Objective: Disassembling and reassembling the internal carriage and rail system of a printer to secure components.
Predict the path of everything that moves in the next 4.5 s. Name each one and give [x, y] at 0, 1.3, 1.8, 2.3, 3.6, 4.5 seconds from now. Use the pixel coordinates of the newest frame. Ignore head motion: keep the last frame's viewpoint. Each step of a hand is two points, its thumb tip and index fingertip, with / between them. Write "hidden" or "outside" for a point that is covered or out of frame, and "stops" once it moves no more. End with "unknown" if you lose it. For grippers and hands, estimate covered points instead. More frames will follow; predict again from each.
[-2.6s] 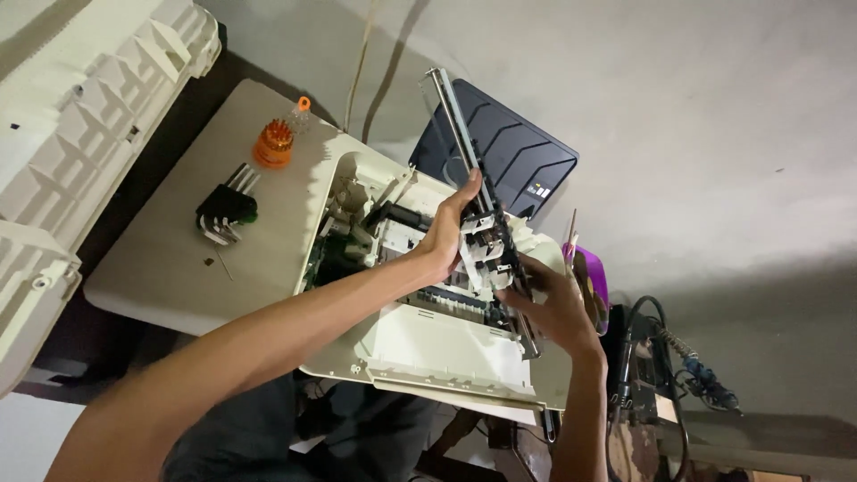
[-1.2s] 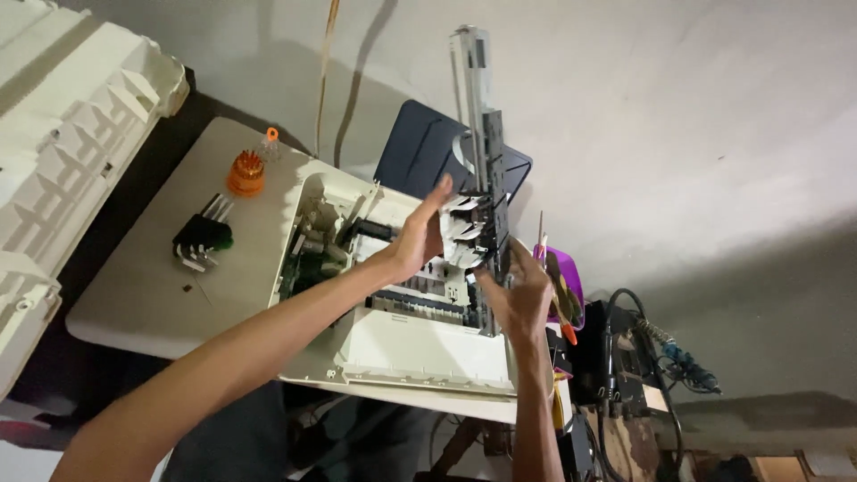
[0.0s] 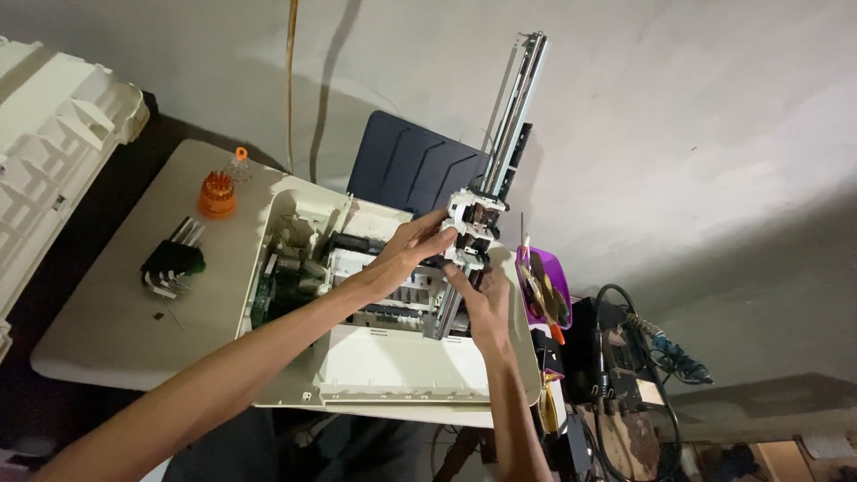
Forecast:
printer carriage and metal rail assembly: [485, 201] [488, 208] [466, 190] [483, 202] [489, 162] [105, 62]
left hand: [442, 248]/[453, 201] [457, 276]/[458, 241] [440, 269]/[442, 239] [461, 268]/[458, 221] [475, 233]/[463, 191] [94, 180]/[24, 121]
right hand: [441, 257]/[489, 246] [455, 288]/[477, 260] [444, 277]/[468, 242] [438, 281]/[456, 252] [463, 271]/[453, 270] [444, 290]/[436, 272]

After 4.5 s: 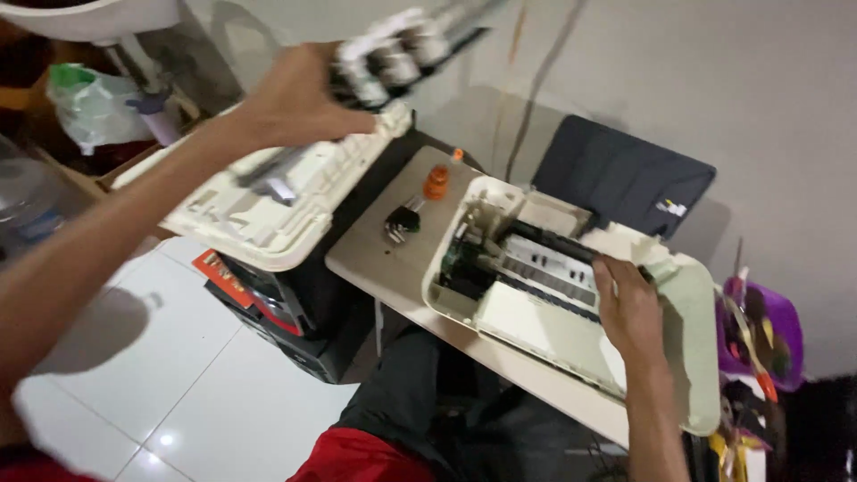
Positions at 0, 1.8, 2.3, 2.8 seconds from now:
printer carriage and metal rail assembly: [395, 60] hidden hidden [256, 101]
right hand: [599, 272]/[596, 258] [579, 278]/[588, 265] [579, 280]/[586, 264] [577, 288]/[586, 273]

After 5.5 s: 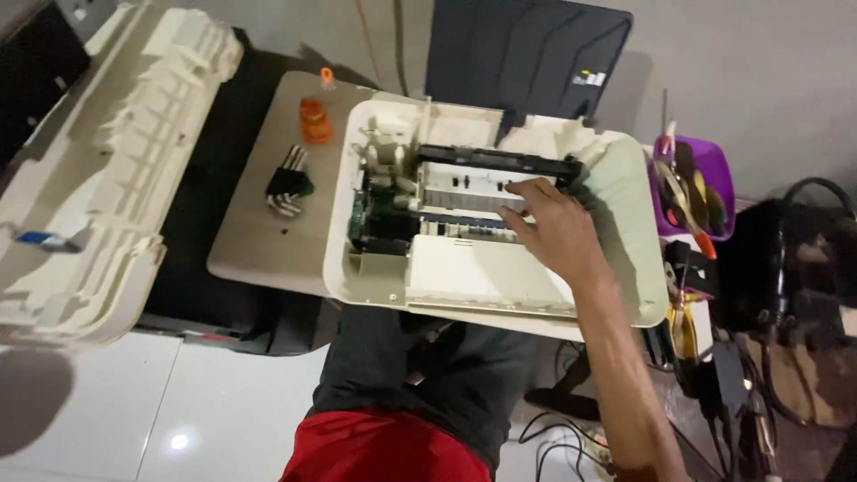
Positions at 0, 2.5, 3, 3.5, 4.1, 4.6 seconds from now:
right hand: [503, 211]/[506, 191] [507, 216]/[509, 199] [501, 215]/[504, 198] [508, 187]/[525, 192] [625, 246]/[643, 229] [646, 259]/[638, 279]

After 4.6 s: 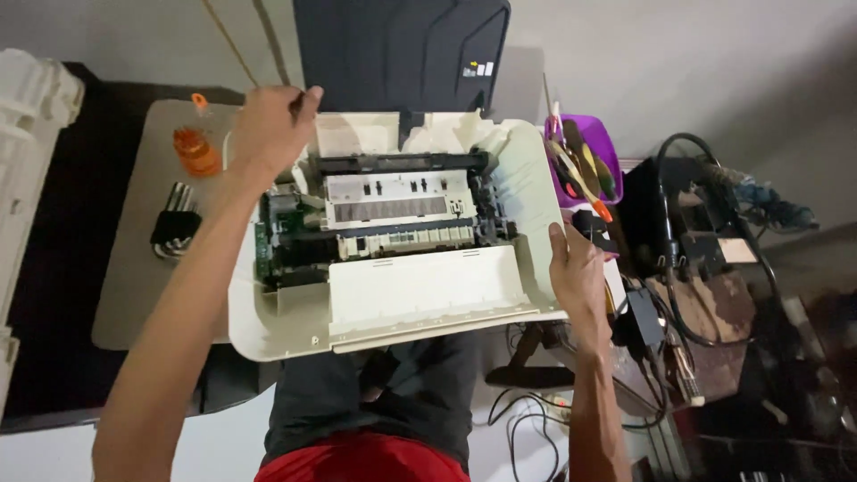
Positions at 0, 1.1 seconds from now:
left hand: [321, 91]/[307, 130] [306, 109]/[298, 144]
right hand: [556, 231]/[553, 250] [570, 265]/[565, 258]

